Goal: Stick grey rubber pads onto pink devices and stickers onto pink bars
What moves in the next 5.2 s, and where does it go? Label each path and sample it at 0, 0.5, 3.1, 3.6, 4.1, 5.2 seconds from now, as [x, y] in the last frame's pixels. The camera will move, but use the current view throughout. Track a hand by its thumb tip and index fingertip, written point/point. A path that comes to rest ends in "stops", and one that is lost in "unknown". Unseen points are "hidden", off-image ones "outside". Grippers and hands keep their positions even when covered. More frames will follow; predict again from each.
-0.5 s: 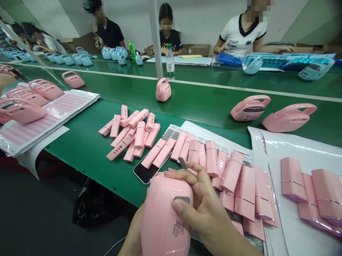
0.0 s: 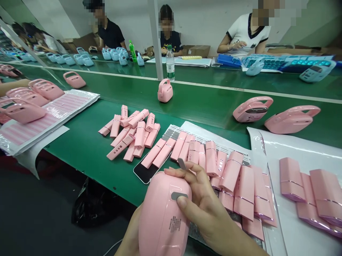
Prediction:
pink device with carry handle: hidden [166, 214] hidden hidden [152, 202] [167, 192]
grey oblong rubber pad: [179, 196] [182, 193] hidden hidden [159, 185] [176, 168]
grey oblong rubber pad: [182, 164] [183, 157] [190, 197] [173, 225] [169, 226] [182, 211]
right hand: [178, 192]/[181, 164] [179, 197]/[183, 160] [192, 193]/[191, 191] [178, 214]/[184, 222] [172, 213]/[178, 225] [189, 200]/[194, 201]

